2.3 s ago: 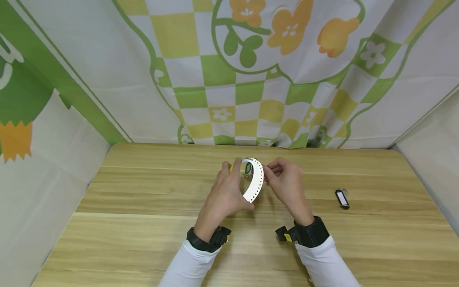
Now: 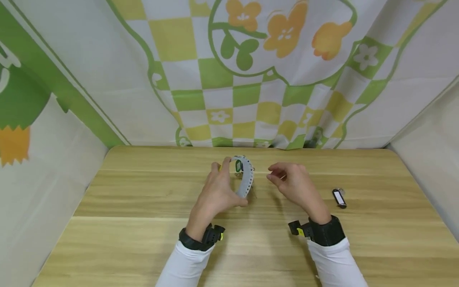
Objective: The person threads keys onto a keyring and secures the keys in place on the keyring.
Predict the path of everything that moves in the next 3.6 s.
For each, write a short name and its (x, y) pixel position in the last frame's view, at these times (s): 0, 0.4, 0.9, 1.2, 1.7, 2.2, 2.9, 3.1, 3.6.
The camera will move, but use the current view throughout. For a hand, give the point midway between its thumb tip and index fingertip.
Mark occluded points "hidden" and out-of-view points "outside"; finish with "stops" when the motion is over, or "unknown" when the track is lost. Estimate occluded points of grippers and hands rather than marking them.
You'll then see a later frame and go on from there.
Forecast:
key with black tag: (339, 199) (339, 199) (338, 198) (337, 199) (333, 198) (330, 193) (315, 180) (304, 175) (280, 168)
right hand: (261, 173) (298, 173) (331, 204) (334, 205) (326, 204) (327, 198) (314, 172) (305, 168) (283, 157)

